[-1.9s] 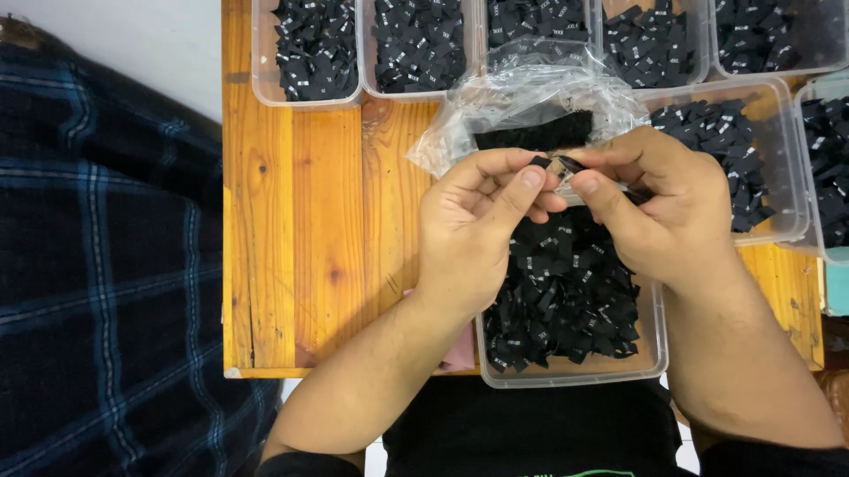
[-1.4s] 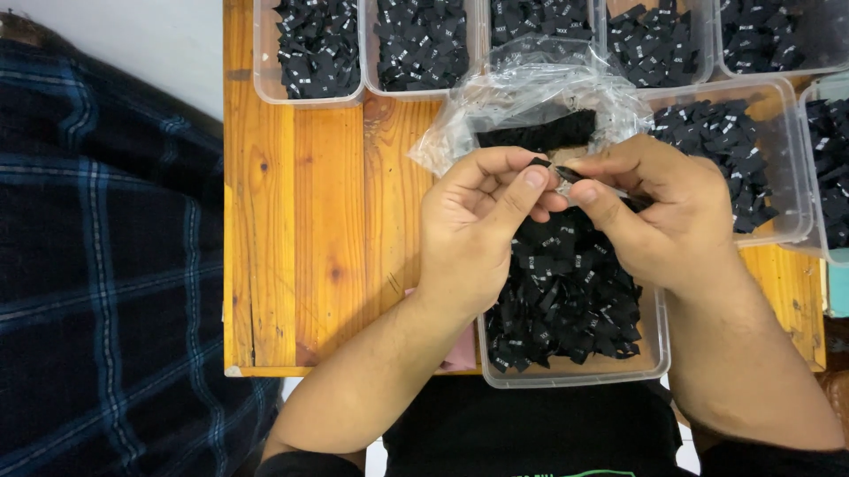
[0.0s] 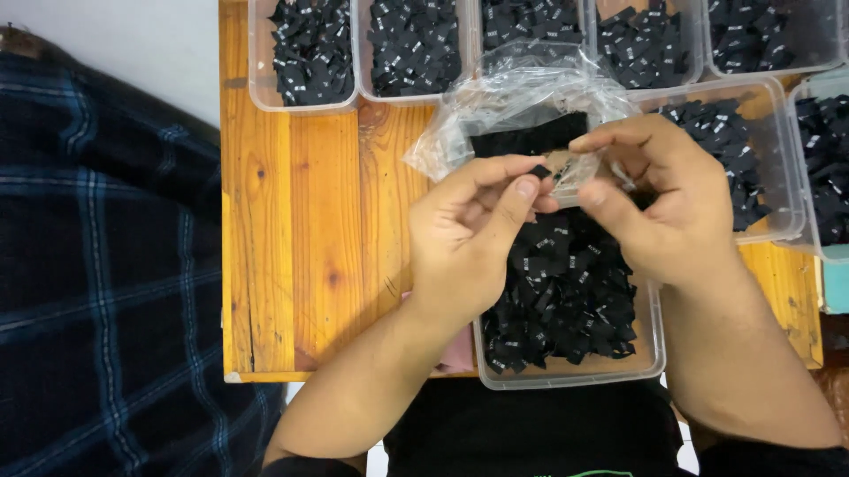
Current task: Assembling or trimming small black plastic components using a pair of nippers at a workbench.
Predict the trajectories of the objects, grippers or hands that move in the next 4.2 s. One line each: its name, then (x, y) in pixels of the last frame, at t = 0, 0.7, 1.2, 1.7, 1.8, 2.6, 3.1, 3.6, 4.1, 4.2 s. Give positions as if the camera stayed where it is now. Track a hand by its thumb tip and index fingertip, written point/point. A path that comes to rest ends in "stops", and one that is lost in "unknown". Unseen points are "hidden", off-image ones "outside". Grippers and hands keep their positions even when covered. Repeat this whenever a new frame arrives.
black metal thread nippers: (622, 178) (678, 131) (695, 34) (619, 10) (627, 31) (634, 198) (597, 234) (622, 204) (627, 201) (631, 201)
small black size label: (539, 172) (592, 144) hidden hidden hidden hidden hidden hidden hidden hidden
left hand: (532, 185)/(540, 165) (501, 153)/(506, 151) (556, 205)/(555, 186) (528, 224)/(550, 214) (517, 228)/(544, 219) (536, 278)/(527, 270) (548, 226)/(549, 227) (550, 214)/(541, 165) (552, 218)/(556, 168) (549, 214)/(558, 175)
right hand: (587, 181)/(585, 145) (619, 138)/(630, 146) (647, 31)/(652, 50) (588, 5)/outside (598, 29)/outside (602, 204)/(584, 186) (606, 229)/(578, 224) (569, 213)/(565, 201) stops

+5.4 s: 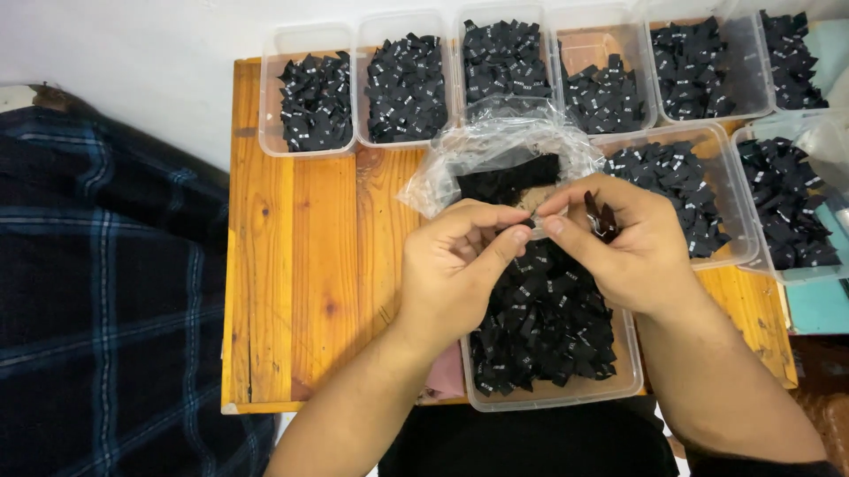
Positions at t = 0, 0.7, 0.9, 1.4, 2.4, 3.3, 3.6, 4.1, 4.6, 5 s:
black metal thread nippers: (601, 219) (554, 233) (551, 236) (553, 241) (552, 244) (561, 219) (592, 195) (589, 203) (585, 210) (574, 227)
small black size label: (529, 221) (516, 221) (514, 222) (517, 227) (522, 232) (512, 216) (508, 211) (504, 216) (493, 208) (512, 225)
left hand: (525, 234)/(525, 217) (508, 225)/(512, 219) (507, 227)/(512, 223) (514, 231)/(517, 226) (518, 235)/(521, 232) (506, 224)/(512, 212) (506, 224)/(508, 201) (501, 218)/(502, 213) (491, 214)/(481, 204) (500, 223)/(499, 214)
right hand: (548, 218)/(547, 216) (548, 241)/(537, 241) (545, 246)/(533, 243) (541, 249)/(530, 245) (542, 251)/(535, 252) (559, 230)/(534, 205) (586, 208)/(566, 201) (571, 218)/(562, 203) (565, 222)/(556, 207) (537, 239)/(536, 226)

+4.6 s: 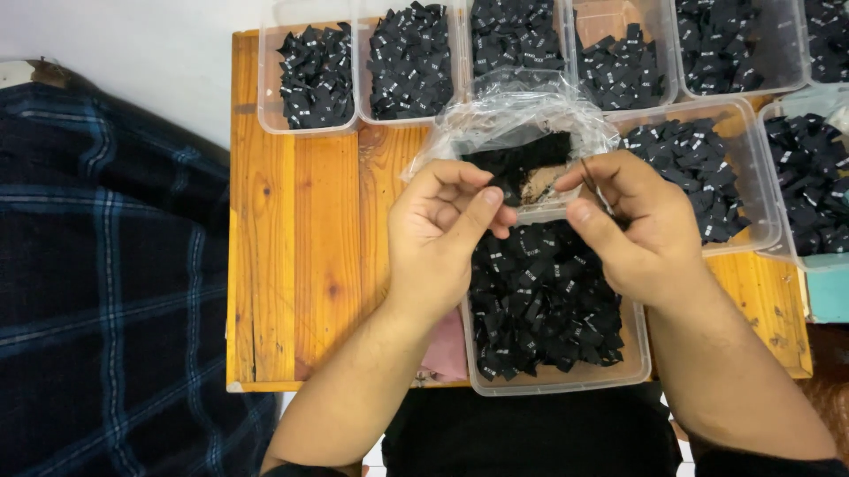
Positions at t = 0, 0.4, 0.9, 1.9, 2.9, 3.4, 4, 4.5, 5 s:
black metal thread nippers: (597, 189) (585, 207) (583, 205) (593, 206) (549, 207) (553, 211) (550, 211) (551, 206) (594, 193)
small black size label: (499, 187) (518, 204) (523, 208) (526, 213) (504, 191) (508, 193) (511, 198) (514, 195) (524, 200)
left hand: (496, 193)/(486, 182) (506, 202)/(505, 193) (523, 213)/(527, 195) (533, 219)/(535, 195) (504, 200)/(507, 190) (504, 201)/(510, 192) (509, 203)/(511, 192) (510, 203)/(512, 192) (517, 216)/(514, 170)
right hand: (575, 202)/(566, 186) (545, 220)/(544, 207) (543, 218)/(549, 216) (552, 217)/(555, 217) (551, 214)/(522, 205) (544, 220)/(530, 203) (544, 208)/(525, 213) (550, 202)/(532, 210) (547, 205)/(541, 189)

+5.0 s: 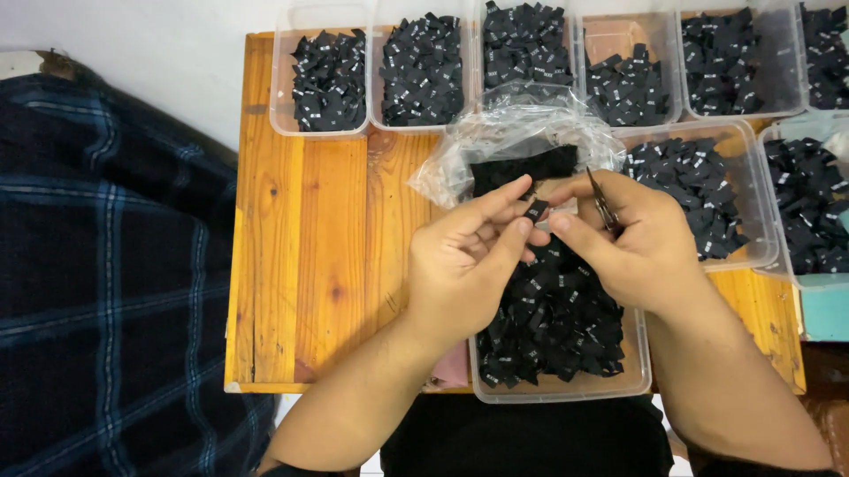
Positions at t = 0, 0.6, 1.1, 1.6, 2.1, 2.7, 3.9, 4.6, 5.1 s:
black metal thread nippers: (604, 207) (668, 160) (700, 94) (676, 109) (647, 175) (644, 185) (627, 197) (627, 196) (625, 222)
small black size label: (536, 211) (587, 175) hidden hidden hidden hidden hidden hidden hidden
left hand: (529, 227)/(527, 181) (525, 219)/(529, 190) (523, 216)/(533, 201) (504, 248)/(520, 259) (541, 292)/(521, 288) (549, 225)/(539, 217) (568, 222)/(568, 181) (559, 206)/(571, 186) (551, 197)/(540, 178)
right hand: (557, 217)/(551, 200) (609, 168)/(612, 178) (666, 95)/(670, 104) (641, 110)/(641, 92) (599, 167)/(593, 155) (587, 193)/(590, 190) (582, 201)/(583, 205) (583, 198)/(574, 192) (573, 207)/(578, 198)

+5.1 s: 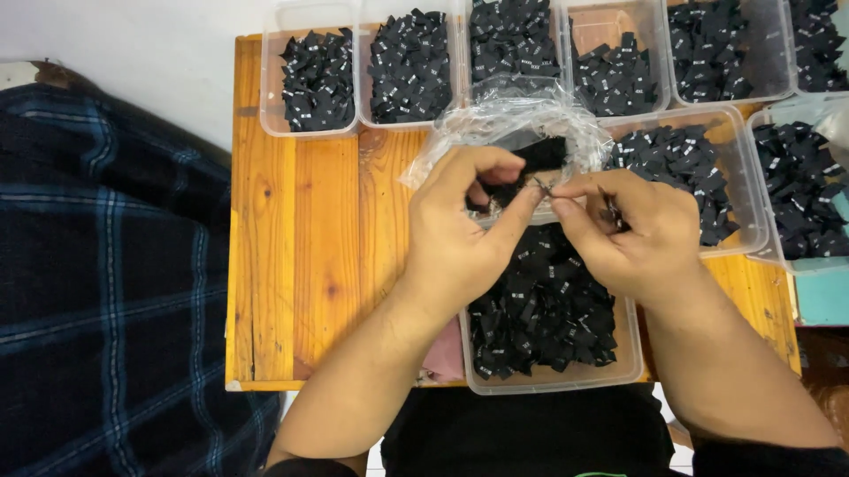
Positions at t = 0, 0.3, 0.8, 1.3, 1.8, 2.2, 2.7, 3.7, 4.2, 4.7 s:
black metal thread nippers: (613, 212) (590, 220) (620, 196) (603, 194) (613, 188) (618, 186) (615, 188) (580, 211) (576, 213) (574, 214)
small black size label: (544, 193) (543, 181) (529, 190) (544, 205) (548, 210) (548, 203) (549, 202) (529, 194) stops
left hand: (534, 190)/(523, 171) (531, 193)/(542, 184) (534, 197)/(534, 199) (543, 211)/(546, 213) (545, 216)/(543, 221) (541, 208)/(542, 214) (546, 209)/(545, 207) (523, 195)/(524, 196) stops
right hand: (561, 199)/(565, 189) (551, 192)/(552, 185) (566, 199)/(565, 189) (558, 208)/(558, 203) (562, 204)/(565, 204) (565, 202)/(570, 201) (567, 199)/(570, 203) (561, 214)/(544, 195) (555, 216)/(538, 197) (553, 215)/(534, 193)

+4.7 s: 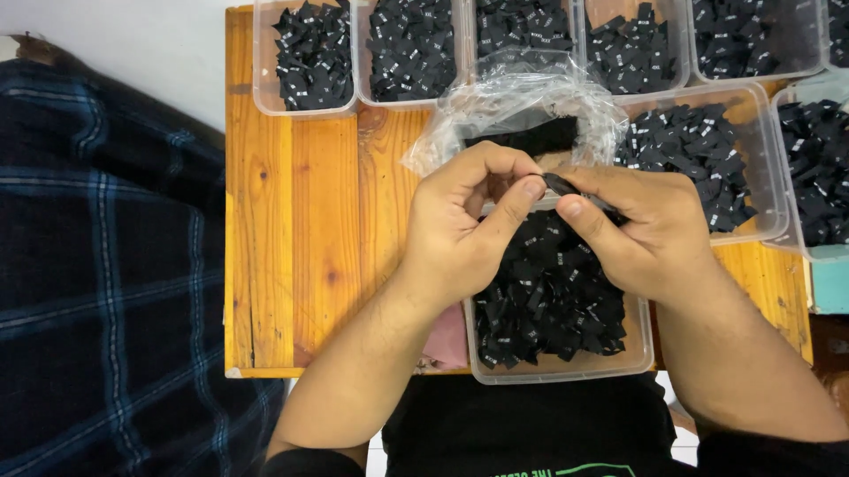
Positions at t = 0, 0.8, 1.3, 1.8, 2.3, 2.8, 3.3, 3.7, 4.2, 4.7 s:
black metal thread nippers: (589, 199) (591, 187) (599, 173) (595, 154) (586, 181) (577, 191) (589, 181) (592, 180) (612, 181) (666, 140)
small black size label: (541, 179) (526, 161) (518, 168) (528, 175) (515, 158) (525, 165) (504, 148) (515, 153) (549, 182) (590, 149)
left hand: (536, 181)/(539, 182) (527, 172)/(529, 157) (524, 176)/(530, 143) (524, 177)/(517, 170) (511, 165)/(515, 145) (520, 172)/(523, 163) (499, 158)/(500, 144) (509, 163)/(514, 144) (542, 189)/(531, 157) (534, 184)/(532, 155)
right hand: (566, 200)/(546, 176) (569, 186)/(551, 163) (578, 176)/(573, 138) (593, 168)/(592, 133) (568, 185)/(578, 162) (561, 195)/(565, 179) (567, 186)/(592, 155) (573, 183)/(564, 122) (566, 185)/(571, 189) (620, 148)/(624, 156)

